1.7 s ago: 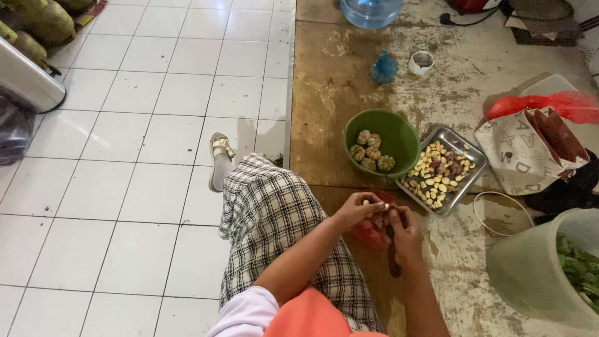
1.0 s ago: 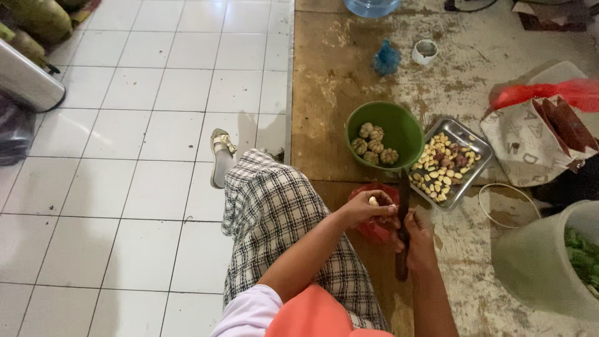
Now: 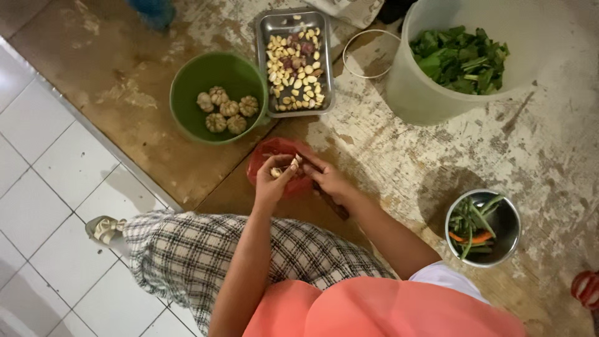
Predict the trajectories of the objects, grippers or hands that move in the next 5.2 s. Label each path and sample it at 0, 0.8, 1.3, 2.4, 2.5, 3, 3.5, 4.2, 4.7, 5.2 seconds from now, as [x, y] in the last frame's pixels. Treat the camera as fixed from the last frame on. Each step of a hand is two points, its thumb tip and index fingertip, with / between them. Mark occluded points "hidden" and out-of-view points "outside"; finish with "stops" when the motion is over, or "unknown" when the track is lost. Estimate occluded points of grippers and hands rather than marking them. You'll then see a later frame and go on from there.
knife with dark wooden handle: [323, 192] [352, 185] [359, 183] [310, 167] [308, 174] [311, 156] [322, 174] [296, 191] [302, 180] [297, 192]
small cluster of garlic cloves: [276, 172] [322, 170] [324, 171] [260, 183] [263, 182] [259, 183] [260, 185] [271, 181] [276, 185] [277, 183]
garlic clove: [297, 162] [340, 164] [343, 168] [280, 173] [283, 174] [293, 145] hidden hidden hidden hidden
left hand: [294, 166]/[292, 158] [340, 165]/[338, 159] [342, 164]/[342, 161] [274, 172]/[273, 167] [278, 171]/[277, 166] [269, 173]/[269, 170] [269, 181]/[265, 173] [275, 176]/[274, 165] [275, 181]/[277, 168] [274, 173]/[280, 170]
right hand: [303, 166]/[300, 153] [351, 173]/[342, 163] [361, 171]/[349, 164] [293, 172]/[298, 168] [287, 176]/[289, 166] [288, 146]/[295, 138] [301, 184]/[312, 161] [272, 193]/[274, 182] [280, 187]/[283, 184] [278, 190]/[281, 184]

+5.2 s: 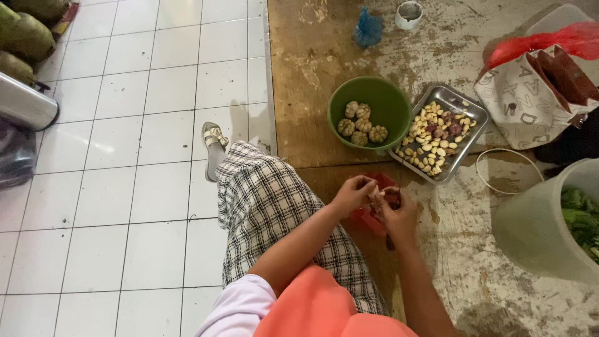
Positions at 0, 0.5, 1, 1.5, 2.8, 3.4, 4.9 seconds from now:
knife with dark wooden handle: [393, 206] [403, 196] [390, 213] [387, 215] [405, 200] [409, 207] [392, 208]
small cluster of garlic cloves: [374, 190] [372, 189] [362, 187] stops
right hand: [379, 194]/[382, 192] [385, 192]/[392, 182] [384, 199]/[385, 182] [384, 199]/[383, 187] [409, 190]/[401, 190] [397, 193]/[397, 192] [397, 194]/[390, 196]

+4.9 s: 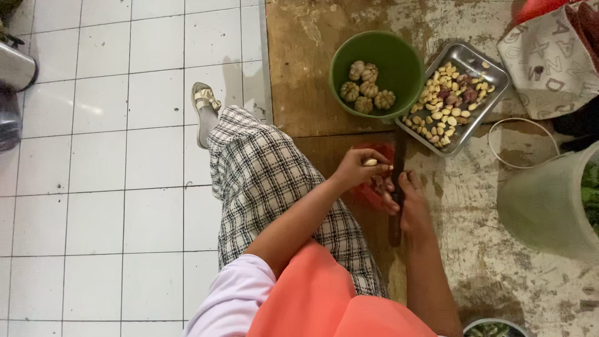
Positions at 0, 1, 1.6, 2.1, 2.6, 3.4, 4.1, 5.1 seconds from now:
knife with dark wooden handle: [398, 187] [411, 186] [411, 179] [457, 154] [410, 170] [405, 182] [410, 172] [410, 170]
small cluster of garlic cloves: [370, 162] [368, 161] [371, 166] [372, 150] [386, 153] [387, 160] stops
garlic clove: [390, 168] [386, 162] [391, 172] [450, 131] hidden hidden hidden hidden
left hand: [386, 166]/[387, 164] [384, 164]/[387, 160] [387, 172]/[386, 170] [369, 147]/[382, 134] [383, 156]/[386, 143] [382, 159]/[387, 151] [387, 163]/[388, 155] [388, 164]/[391, 155]
right hand: [404, 172]/[396, 174] [400, 177]/[400, 177] [394, 170]/[391, 175] [445, 132]/[453, 124] [387, 161]/[393, 152] [388, 165]/[393, 157] [398, 162]/[391, 158] [401, 159]/[391, 156]

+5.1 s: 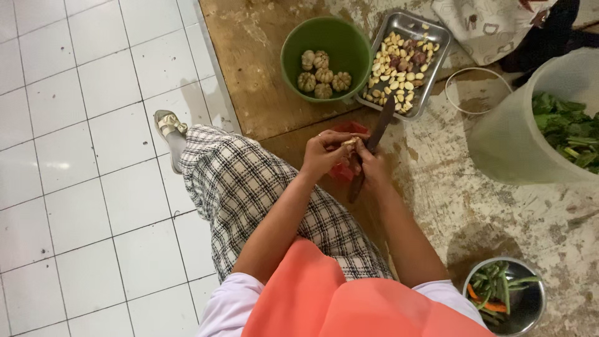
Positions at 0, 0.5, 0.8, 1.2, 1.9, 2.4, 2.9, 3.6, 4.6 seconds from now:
knife with dark wooden handle: [372, 147] [382, 140] [382, 141] [379, 136] [365, 152] [374, 149] [363, 162] [356, 175] [352, 165]
small cluster of garlic cloves: [352, 141] [341, 135] [331, 134] [330, 137] [342, 143] [334, 147] [326, 151] hidden hidden
garlic clove: hidden [364, 137] [358, 140] [357, 138] [347, 141] [347, 145] [344, 146] stops
left hand: [350, 146]/[350, 137] [337, 137]/[340, 129] [329, 134]/[331, 125] [326, 134]/[332, 126] [343, 145]/[345, 145] [347, 148]/[344, 148] [343, 148]/[343, 146] [339, 143]/[342, 142] [340, 143]/[342, 143]
right hand: [360, 139]/[351, 138] [372, 133]/[365, 139] [363, 137]/[360, 130] [360, 135]/[356, 129] [348, 142]/[349, 134] [362, 141]/[355, 143] [358, 145]/[353, 137] [351, 155]/[343, 144] [350, 151]/[346, 150]

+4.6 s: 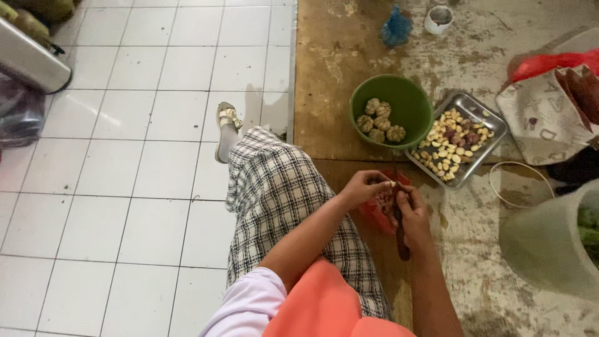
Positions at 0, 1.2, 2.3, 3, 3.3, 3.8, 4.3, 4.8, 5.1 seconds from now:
knife with dark wooden handle: [398, 206] [424, 198] [407, 202] [414, 198] [416, 196] [419, 200] [423, 196] [423, 192] [421, 190]
left hand: [390, 183]/[391, 184] [390, 175]/[393, 173] [392, 182]/[397, 180] [392, 179]/[399, 179] [394, 180]/[398, 176] [387, 175]/[387, 173] [388, 180]/[391, 185] [391, 179]/[395, 171] [392, 184]/[398, 175]
right hand: [401, 192]/[396, 190] [408, 186]/[413, 184] [411, 187]/[404, 187] [422, 185]/[409, 181] [426, 184]/[412, 180] [402, 197]/[409, 200] [402, 188]/[406, 186] [404, 183]/[410, 177] [401, 183]/[403, 183]

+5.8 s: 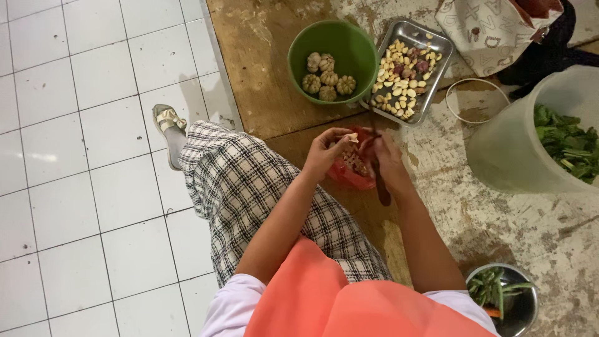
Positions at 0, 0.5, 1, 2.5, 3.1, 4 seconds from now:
knife with dark wooden handle: [375, 157] [365, 166] [365, 166] [364, 166] [357, 165] [352, 170]
left hand: [347, 138]/[351, 134] [349, 140]/[349, 138] [347, 137]/[349, 130] [345, 138]/[345, 135] [339, 140]/[341, 134] [337, 144]/[338, 136]
right hand: [375, 140]/[364, 132] [365, 147]/[357, 134] [365, 147]/[358, 136] [363, 150]/[356, 146] [359, 150]/[351, 146] [356, 153]/[344, 153]

